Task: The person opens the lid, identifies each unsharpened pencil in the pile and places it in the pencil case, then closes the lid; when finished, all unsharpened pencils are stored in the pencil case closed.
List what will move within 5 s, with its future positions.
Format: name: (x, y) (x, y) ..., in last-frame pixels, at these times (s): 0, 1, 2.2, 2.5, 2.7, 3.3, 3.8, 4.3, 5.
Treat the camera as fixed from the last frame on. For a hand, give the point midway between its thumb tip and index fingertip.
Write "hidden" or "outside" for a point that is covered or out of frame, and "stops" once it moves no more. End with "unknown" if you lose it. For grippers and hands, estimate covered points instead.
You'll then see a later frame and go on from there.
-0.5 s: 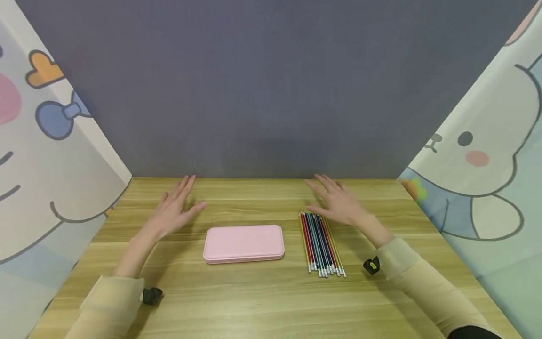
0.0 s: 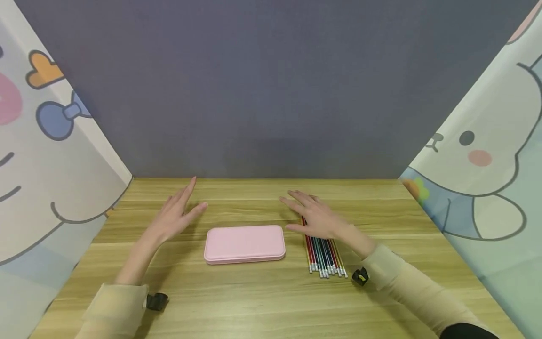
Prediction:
left hand: (193, 192) (201, 199) (222, 238) stops
right hand: (282, 215) (244, 252) (250, 244) stops

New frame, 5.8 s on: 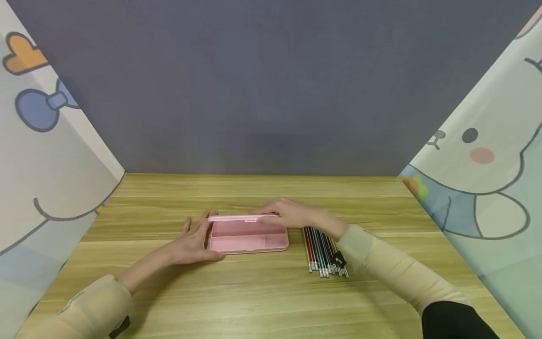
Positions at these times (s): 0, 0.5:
right hand: (252, 221) (256, 202)

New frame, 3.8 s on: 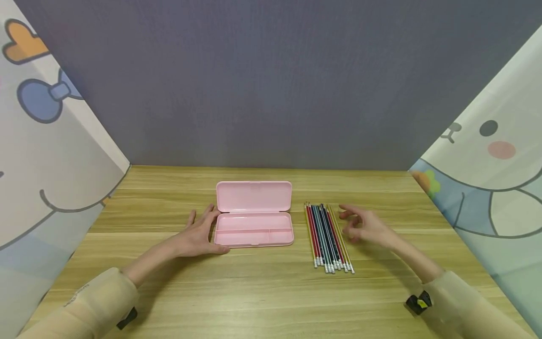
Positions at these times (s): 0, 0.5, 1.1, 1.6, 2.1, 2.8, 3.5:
yellow pencil: (341, 238) (341, 238) (344, 238) (344, 238) (347, 234) (341, 208) (318, 184)
right hand: (345, 222) (343, 231) (343, 231) (345, 231) (348, 227) (342, 201) (318, 180)

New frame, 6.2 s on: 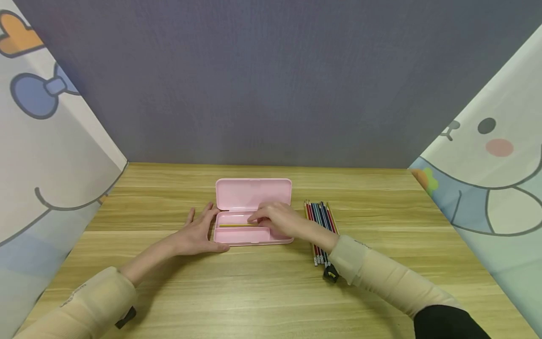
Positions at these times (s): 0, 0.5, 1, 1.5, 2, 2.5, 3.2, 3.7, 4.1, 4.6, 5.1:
yellow pencil: hidden hidden (338, 236) (338, 236) (338, 236) (338, 236) (338, 236) (338, 235) (339, 236) (342, 231) (343, 217)
right hand: (250, 227) (258, 221) (296, 198) (333, 194) (341, 202) (338, 218) (338, 223) (337, 224) (338, 226) (342, 221) (343, 206)

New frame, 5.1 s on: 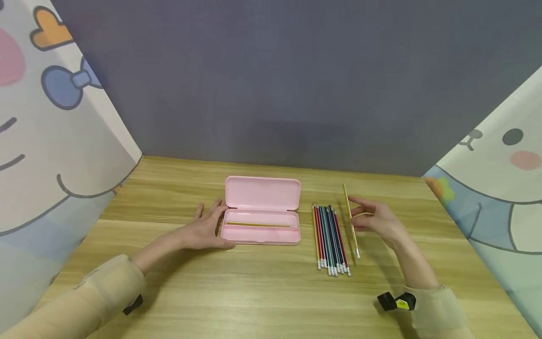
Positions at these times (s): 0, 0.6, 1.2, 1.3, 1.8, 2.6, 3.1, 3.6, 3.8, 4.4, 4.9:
yellow pencil: (351, 221) (332, 197) (301, 182) (297, 183) (273, 189) (259, 213) (261, 219) stops
right hand: (352, 211) (332, 187) (299, 177) (295, 177) (269, 188) (256, 214) (255, 219) (257, 215) (262, 206) (316, 197) (336, 211)

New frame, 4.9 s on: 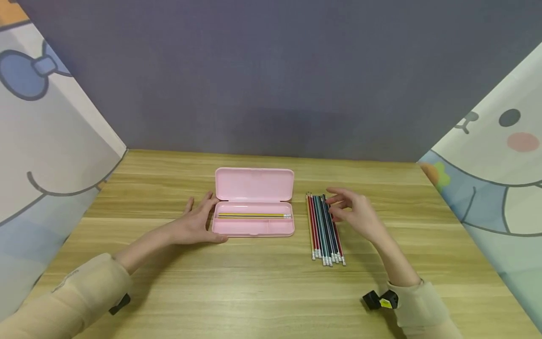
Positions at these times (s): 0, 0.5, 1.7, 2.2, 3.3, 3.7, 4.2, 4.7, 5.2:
right hand: (330, 202) (332, 212) (330, 218) (330, 218) (331, 222) stops

